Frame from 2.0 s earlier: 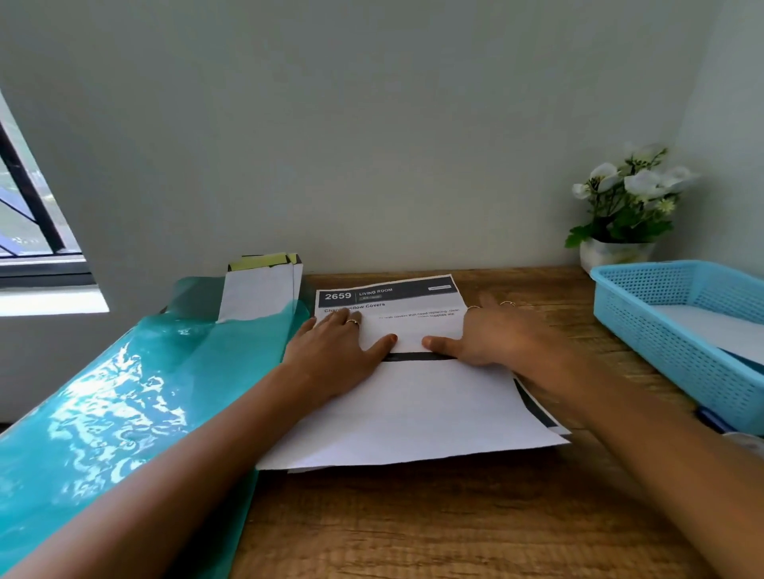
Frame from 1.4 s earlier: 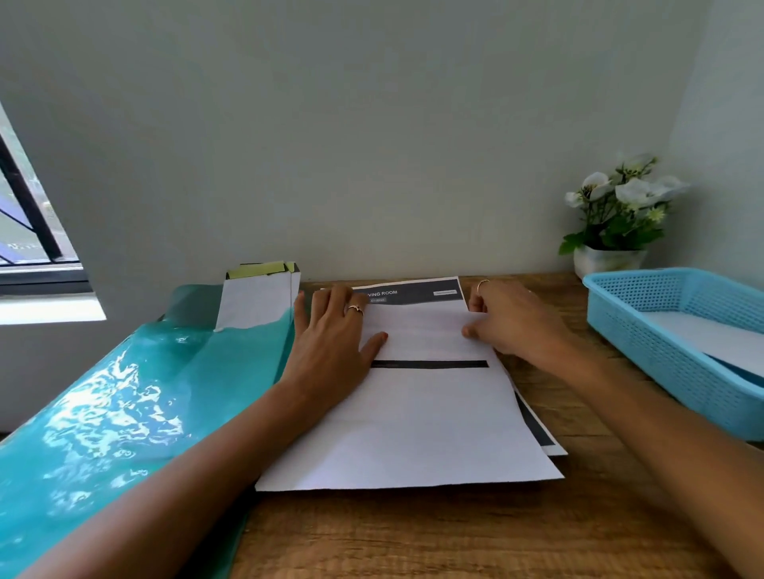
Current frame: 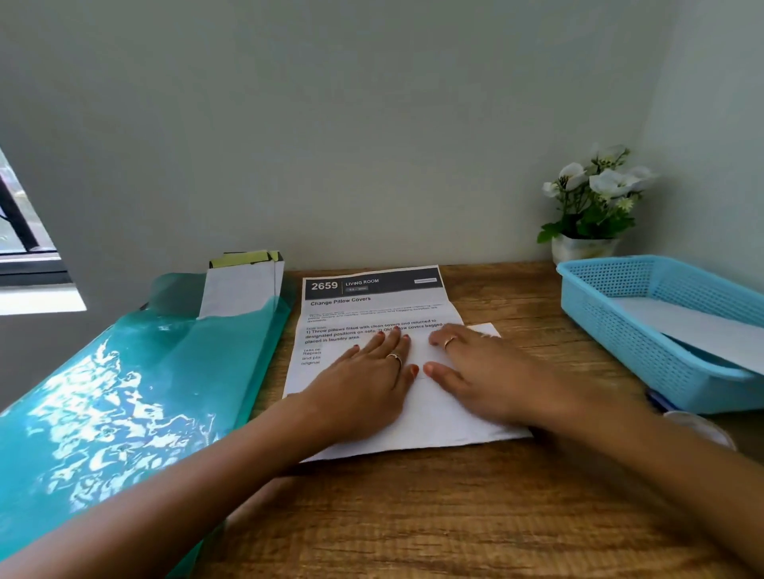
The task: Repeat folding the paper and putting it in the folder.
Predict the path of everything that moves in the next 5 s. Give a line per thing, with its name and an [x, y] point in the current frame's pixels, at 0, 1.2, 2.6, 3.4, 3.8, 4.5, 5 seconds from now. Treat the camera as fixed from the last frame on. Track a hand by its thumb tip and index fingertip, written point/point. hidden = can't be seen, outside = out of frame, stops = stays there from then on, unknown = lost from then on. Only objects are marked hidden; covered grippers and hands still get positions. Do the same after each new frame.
folded white paper sheet: [420, 392] [413, 391] [433, 383] [424, 366] [433, 364] [428, 376] [426, 373]
left hand: [417, 366]/[412, 326] [409, 372]/[344, 375] [403, 375]/[383, 317] [384, 350]/[388, 307] [437, 346]/[417, 325] [417, 382]/[419, 337] [414, 388]/[360, 341]
right hand: [421, 366]/[424, 330] [422, 359]/[452, 320] [450, 372]/[450, 306] [447, 322]/[448, 285] [448, 352]/[441, 334] [410, 409]/[404, 337] [419, 389]/[449, 343]

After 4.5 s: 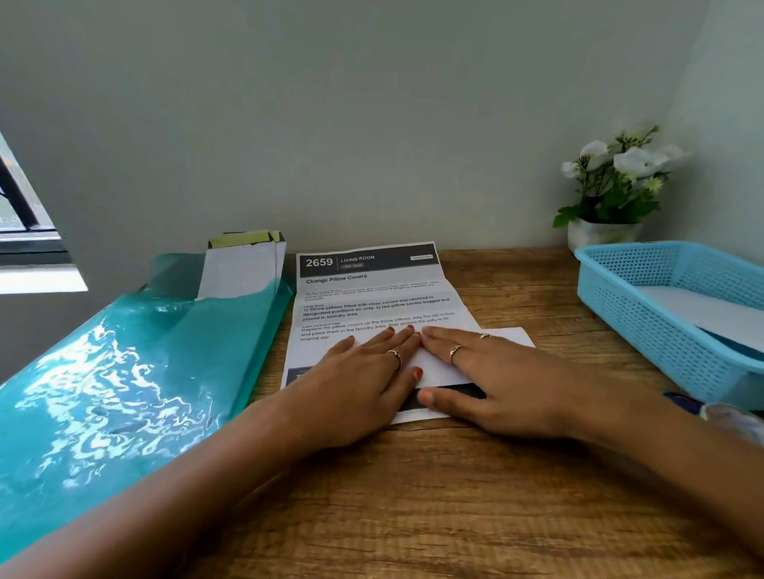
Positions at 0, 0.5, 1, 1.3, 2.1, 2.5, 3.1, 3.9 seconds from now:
folded white paper sheet: [434, 364] [433, 361] [434, 357] [431, 358] [420, 296] [410, 300] [149, 226] [146, 253]
white envelope with yellow flap: [236, 286] [236, 286] [236, 286] [236, 286] [236, 286] [236, 286] [236, 286] [241, 330]
left hand: [423, 370]/[426, 323] [419, 376]/[364, 327] [418, 374]/[357, 319] [420, 372]/[384, 314] [363, 283]/[358, 288] [359, 280]/[356, 287] [115, 253]/[133, 259] [110, 278]/[129, 281]
right hand: [416, 398]/[410, 323] [425, 378]/[457, 330] [442, 371]/[494, 345] [442, 370]/[488, 342] [491, 289]/[491, 292] [492, 279]/[489, 288] [345, 252]/[345, 264] [276, 267]/[288, 257]

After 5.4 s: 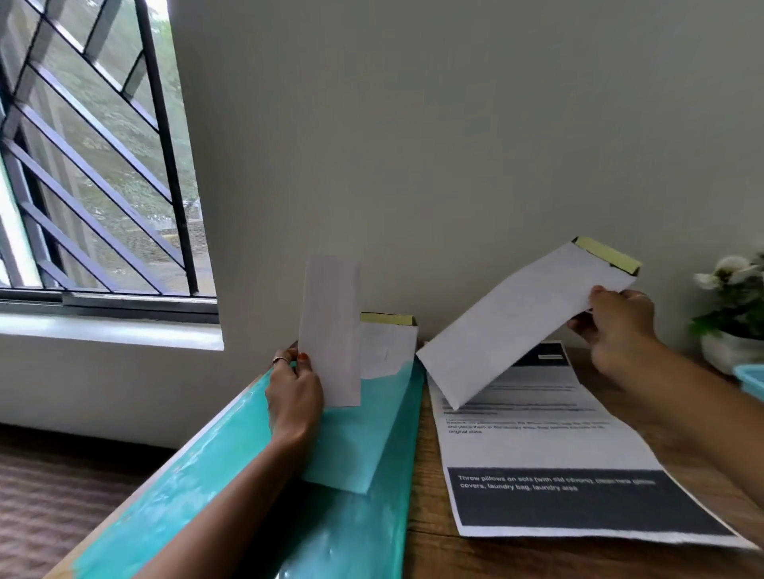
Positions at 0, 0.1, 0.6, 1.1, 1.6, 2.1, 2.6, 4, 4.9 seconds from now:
folded white paper sheet: [331, 333] [332, 331] [356, 304] [504, 336] [634, 387] [732, 397] outside [753, 489] [731, 469]
white envelope with yellow flap: [525, 316] [539, 319] [530, 378] [542, 441] [542, 441] [542, 441] [508, 423] [513, 430] [518, 421]
left hand: [300, 352]/[305, 349] [300, 352]/[304, 350] [320, 333]/[333, 335] [445, 340]/[462, 339] [536, 346]/[548, 355] [615, 371]/[589, 322] [645, 488]/[568, 419] [695, 485]/[601, 435] [631, 516]/[611, 392]
right hand: [594, 290]/[593, 283] [612, 301]/[614, 293] [583, 398]/[559, 387] [643, 461]/[594, 506] outside outside outside outside outside/[758, 459]

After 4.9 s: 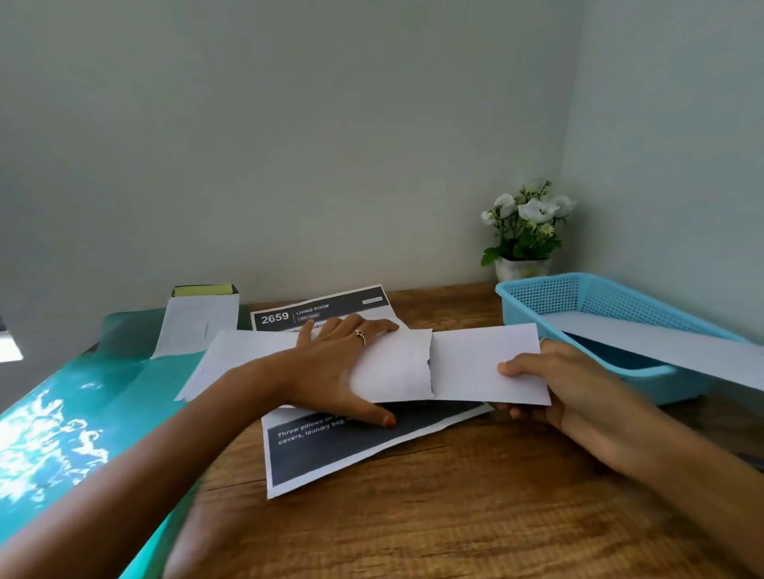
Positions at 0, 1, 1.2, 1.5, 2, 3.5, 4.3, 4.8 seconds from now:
folded white paper sheet: [472, 364] [450, 337] [450, 344] hidden hidden hidden hidden hidden
white envelope with yellow flap: [308, 364] [310, 360] [319, 361] [329, 364] [327, 361] [393, 310] [351, 255] [389, 351]
left hand: [394, 421]/[399, 322] [405, 391]/[389, 301] [410, 395]/[397, 306] [414, 403]/[410, 313] [423, 394]/[399, 292] [368, 331]/[383, 270] [319, 249]/[330, 232] [367, 333]/[358, 316]
right hand: [490, 368]/[492, 352] [444, 341]/[450, 357] [436, 355]/[436, 365] [441, 375]/[427, 364] [454, 313]/[448, 317] [472, 310]/[476, 275] [444, 326]/[444, 260] [446, 386]/[424, 347]

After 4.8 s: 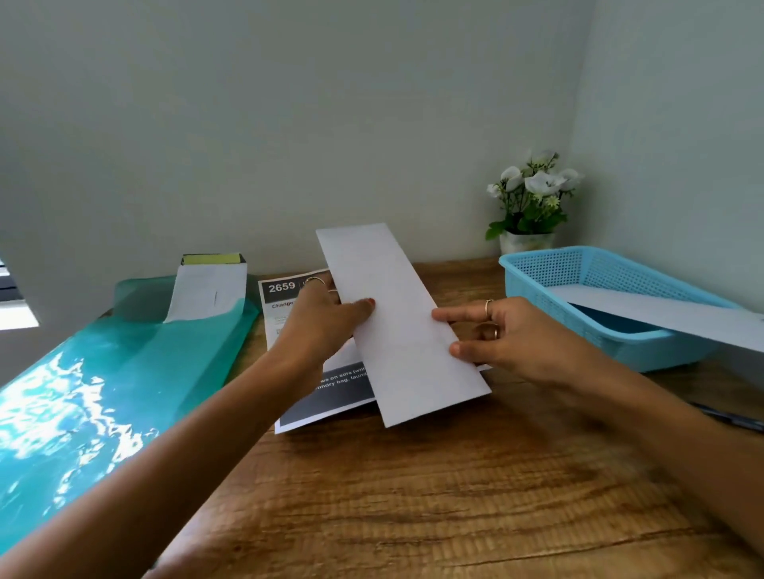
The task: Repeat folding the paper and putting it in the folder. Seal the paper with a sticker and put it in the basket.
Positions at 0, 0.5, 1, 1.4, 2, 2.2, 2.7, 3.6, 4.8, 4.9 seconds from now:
white envelope with yellow flap: [394, 316] [401, 350] [411, 355] [402, 349] stops
roll of stickers: [625, 386] [625, 386] [625, 386] [625, 386] [582, 385] [511, 368] [377, 346] [392, 375] stops
left hand: [373, 297]/[364, 282] [401, 357]/[368, 321] [432, 338]/[408, 291] [437, 340]/[416, 291] [465, 361]/[449, 301] [468, 384]/[466, 296] [372, 340]/[395, 308] [385, 373]/[411, 351] [389, 364]/[417, 357] [387, 361]/[416, 354]
right hand: [448, 348]/[428, 311] [450, 376]/[427, 339] [445, 362]/[426, 333] [587, 350]/[581, 348] [568, 387]/[570, 386] [516, 380]/[508, 375] [389, 357]/[382, 346] [404, 377]/[393, 371] [405, 366]/[394, 365] [406, 364]/[393, 362]

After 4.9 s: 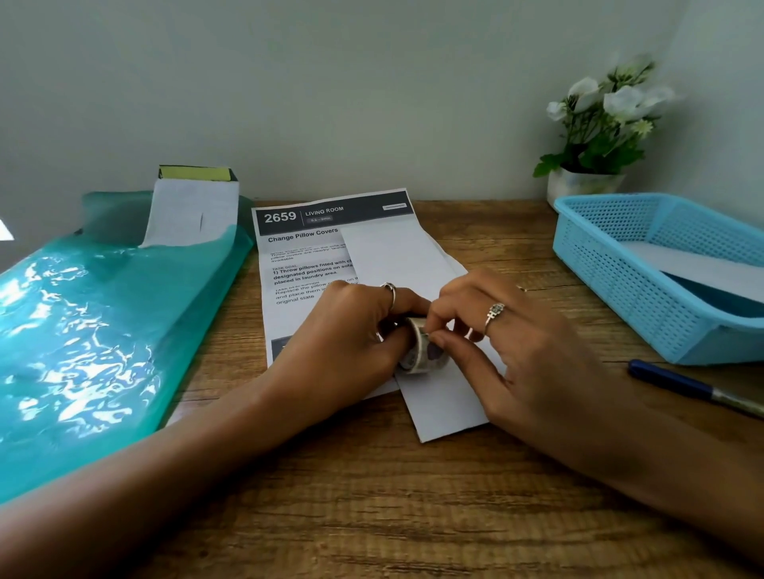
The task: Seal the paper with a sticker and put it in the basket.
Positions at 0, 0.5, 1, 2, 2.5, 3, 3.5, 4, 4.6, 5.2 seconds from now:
roll of stickers: [421, 345] [418, 337] [420, 336] [408, 320] [406, 321] [438, 357] [459, 426] [458, 422] stops
small purple and white sticker: hidden [428, 338] [431, 335] [443, 348] [479, 323] [519, 366] [526, 380] [513, 386] stops
left hand: [407, 323]/[446, 317] [408, 317]/[444, 301] [404, 319]/[443, 304] [402, 309]/[420, 304] [406, 314]/[422, 303] [443, 342]/[482, 334] [474, 408]/[516, 409] [473, 407]/[511, 402] [471, 404]/[529, 397] [471, 404]/[525, 396]
right hand: [437, 335]/[418, 328] [438, 336]/[423, 323] [446, 338]/[425, 327] [458, 360]/[431, 343] [491, 318]/[487, 312] [511, 364]/[514, 354] [511, 364]/[508, 366] [499, 371]/[495, 371] [496, 380]/[493, 379] [493, 378]/[487, 378]

